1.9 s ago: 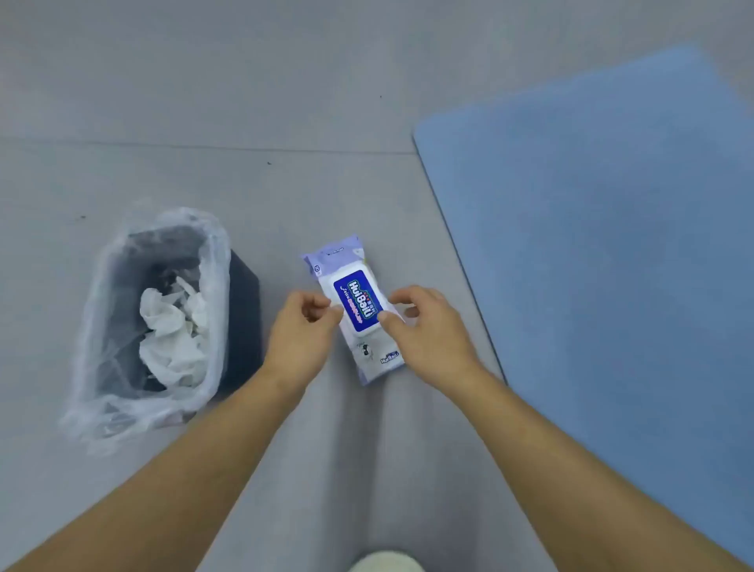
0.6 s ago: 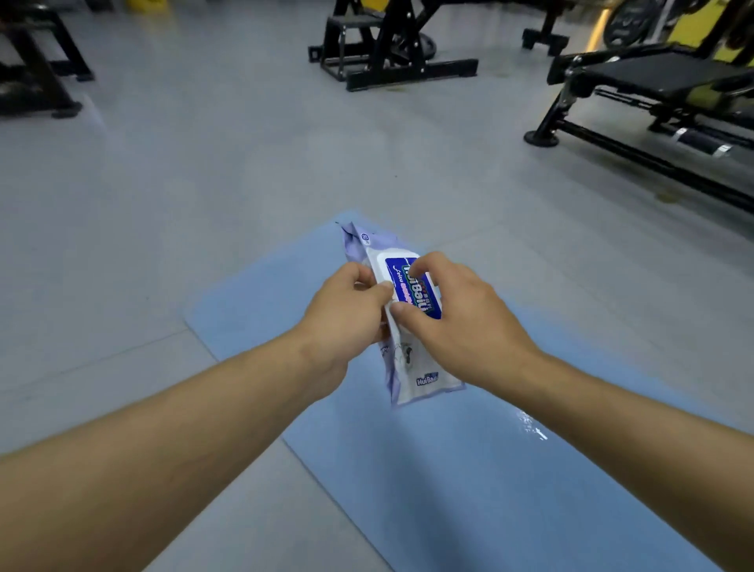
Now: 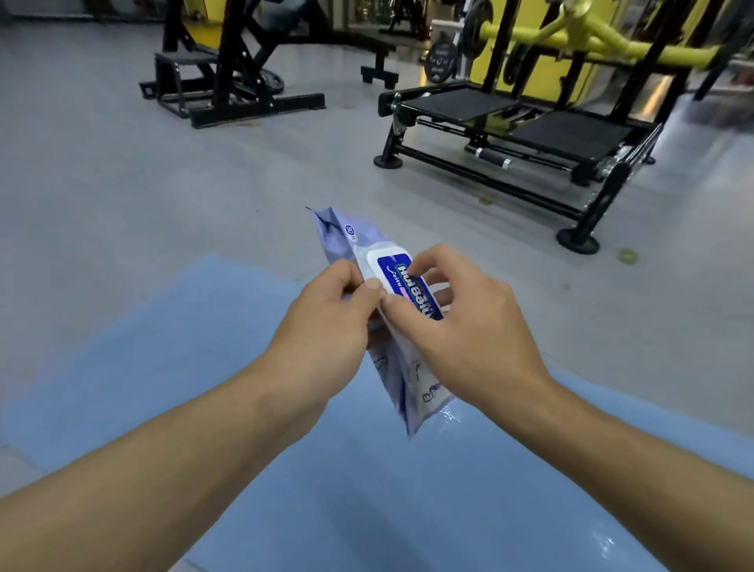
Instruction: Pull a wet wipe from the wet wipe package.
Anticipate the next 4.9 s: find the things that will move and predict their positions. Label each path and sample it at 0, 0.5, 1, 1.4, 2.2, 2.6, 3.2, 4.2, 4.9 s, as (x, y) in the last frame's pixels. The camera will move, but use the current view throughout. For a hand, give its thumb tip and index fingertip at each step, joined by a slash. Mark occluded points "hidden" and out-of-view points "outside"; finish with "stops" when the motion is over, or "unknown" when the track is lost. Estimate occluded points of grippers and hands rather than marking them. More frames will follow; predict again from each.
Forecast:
purple and white wet wipe package: (386, 316) (355, 316) (349, 320) (350, 320) (343, 342) (347, 334) (346, 348) (320, 335) (342, 333)
white wet wipe: hidden hidden hidden (347, 303) (340, 323) (354, 325) (359, 315) (420, 389) (396, 360)
left hand: (370, 284)/(377, 303) (344, 285)/(362, 291) (337, 292)/(363, 282) (313, 278)/(333, 293) (340, 290)/(349, 299) (340, 296)/(345, 297) (344, 303)/(349, 301) (304, 279)/(314, 284) (339, 297)/(346, 289)
right hand: (386, 293)/(411, 278) (365, 287)/(369, 294) (392, 271)/(380, 299) (422, 278)/(398, 286) (346, 321)/(345, 309) (354, 330)/(347, 315) (380, 278)/(384, 284) (390, 305)/(395, 315) (356, 321)/(344, 302)

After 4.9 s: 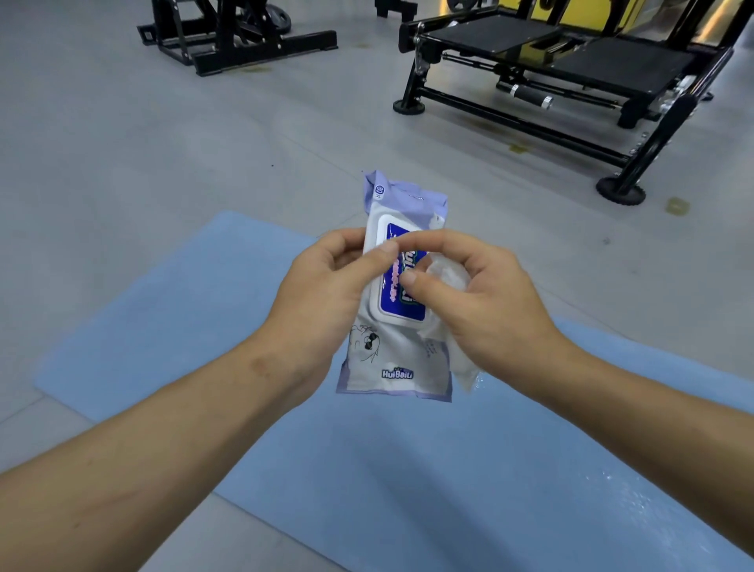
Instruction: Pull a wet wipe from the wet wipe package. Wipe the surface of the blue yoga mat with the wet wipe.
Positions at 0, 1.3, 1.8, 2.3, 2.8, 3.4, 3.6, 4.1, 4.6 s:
purple and white wet wipe package: (398, 289) (370, 262) (229, 356) (62, 541) outside outside outside outside hidden
white wet wipe: (454, 318) (433, 330) (288, 399) (123, 562) outside outside (78, 539) (295, 351) (483, 297)
left hand: (387, 249)/(392, 240) (354, 234)/(366, 229) (190, 340)/(201, 335) (2, 560)/(16, 551) outside outside (28, 520)/(25, 508) (289, 324)/(292, 308) (478, 262)/(483, 276)
right hand: (406, 276)/(394, 254) (374, 244)/(395, 259) (217, 348)/(246, 349) (35, 542)/(50, 538) outside outside (39, 516)/(33, 513) (288, 325)/(265, 313) (496, 270)/(492, 245)

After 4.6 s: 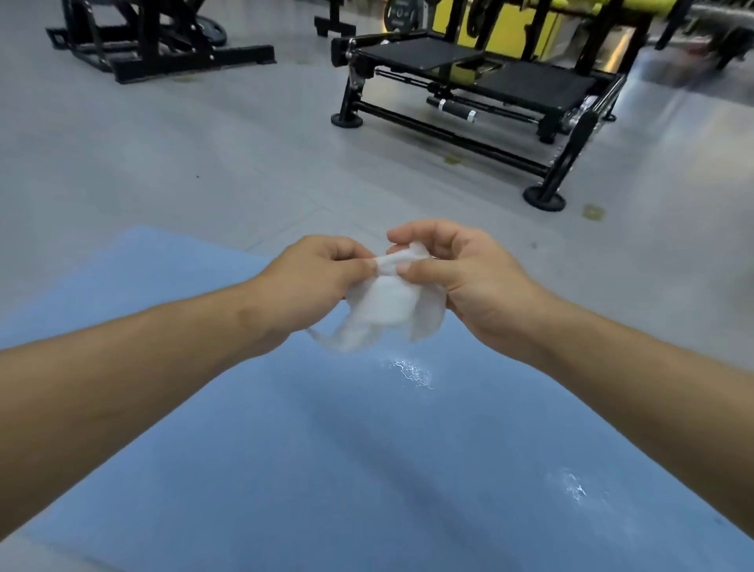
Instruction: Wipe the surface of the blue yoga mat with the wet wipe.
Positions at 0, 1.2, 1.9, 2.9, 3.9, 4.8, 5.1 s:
white wet wipe: (386, 301) (358, 348) (365, 363) (374, 384) (340, 303) hidden hidden
left hand: (379, 262)/(385, 277) (315, 320)/(321, 319) (342, 370)/(345, 323) (361, 388)/(375, 328) (302, 270)/(310, 294) unknown
right hand: (397, 270)/(391, 243) (415, 331)/(405, 303) (404, 354)/(395, 314) (397, 373)/(355, 347) (356, 277)/(359, 265) unknown

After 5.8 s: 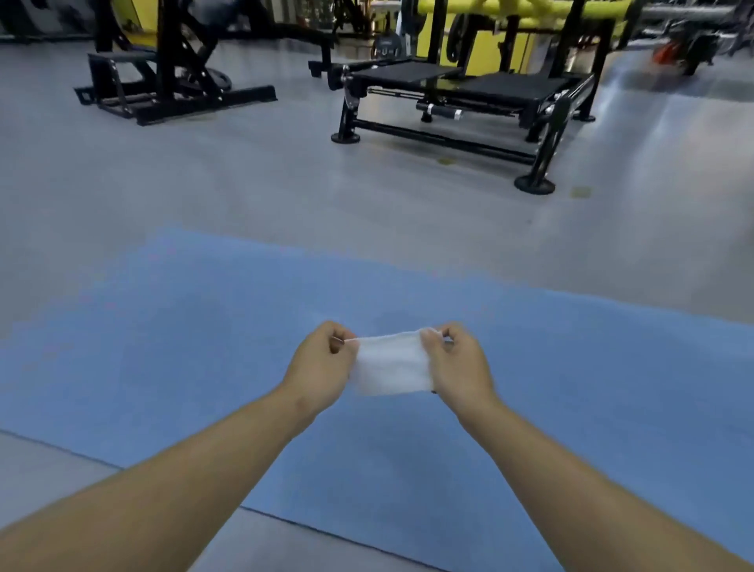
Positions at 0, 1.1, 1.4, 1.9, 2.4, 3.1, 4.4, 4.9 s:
white wet wipe: (392, 363) (370, 357) (381, 335) (376, 377) (364, 350) (371, 343) (295, 363) (373, 331)
left hand: (349, 341)/(353, 347) (334, 377)/(338, 361) (329, 365)/(328, 339) (325, 368)/(327, 340) (327, 368)/(329, 340) (313, 369)/(310, 336) (284, 359)/(288, 336) (286, 361)/(287, 336)
right hand: (428, 329)/(429, 346) (367, 359)/(368, 362) (388, 326)/(391, 331) (394, 408)/(375, 380) (361, 343)/(363, 344) (377, 330)/(378, 330) (297, 363)/(299, 365) (377, 325)/(378, 322)

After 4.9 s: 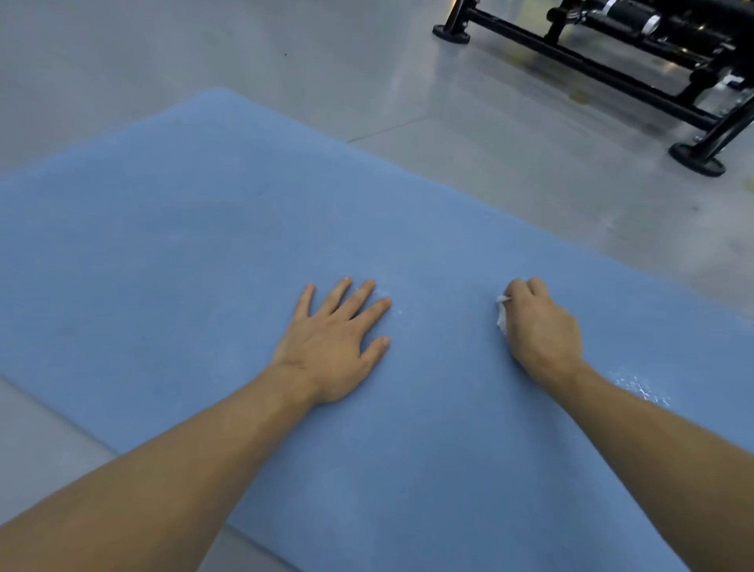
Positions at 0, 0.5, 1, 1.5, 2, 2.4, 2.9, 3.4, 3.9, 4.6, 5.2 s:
white wet wipe: (503, 314) (428, 374) (493, 323) (467, 357) (626, 350) (480, 365) (671, 412) (565, 377) (561, 494) (586, 432) (573, 449)
left hand: (385, 331)/(387, 290) (387, 334)/(388, 291) (385, 335)/(387, 292) (388, 337)/(390, 294) (426, 358)/(418, 309) (441, 359)/(434, 312) (483, 413)/(469, 354) (482, 413)/(469, 354) (502, 454)/(492, 416) (548, 404)/(553, 414) (577, 454)/(554, 399)
right hand: (512, 306)/(514, 302) (434, 379)/(426, 377) (465, 357)/(484, 313) (452, 424)/(460, 347) (586, 369)/(613, 345) (461, 423)/(472, 350) (650, 441)/(657, 394) (545, 429)/(555, 363) (571, 514)/(539, 469) (618, 441)/(606, 443) (604, 471)/(599, 436)

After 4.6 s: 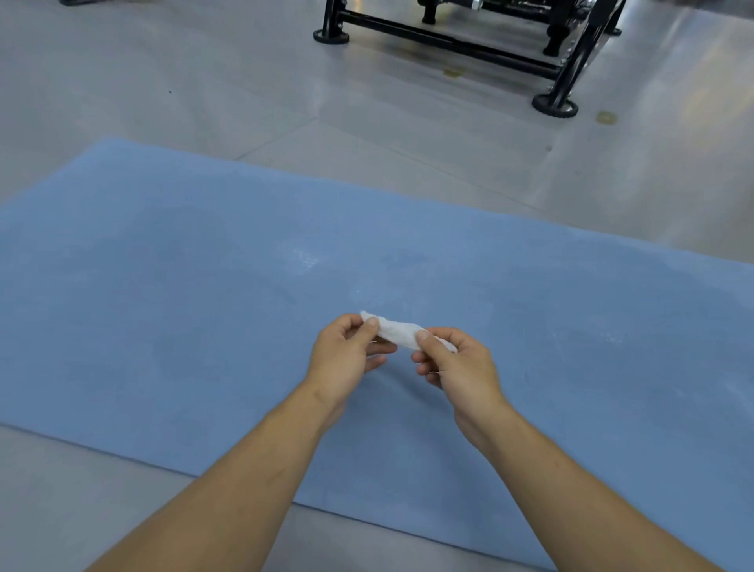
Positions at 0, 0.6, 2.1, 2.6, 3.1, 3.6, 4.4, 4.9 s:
white wet wipe: (403, 334) (396, 348) (380, 365) (357, 339) (347, 333) (348, 319) (347, 287) (420, 291)
left hand: (372, 321)/(382, 328) (394, 349)/(383, 318) (421, 434)/(429, 381) (394, 382)/(384, 336) (389, 380)/(375, 330) (353, 339)/(346, 296) (355, 299)/(349, 265) (419, 318)/(427, 287)
right hand: (422, 333)/(418, 337) (418, 356)/(414, 334) (445, 371)/(449, 355) (442, 369)/(448, 354) (434, 366)/(445, 331) stops

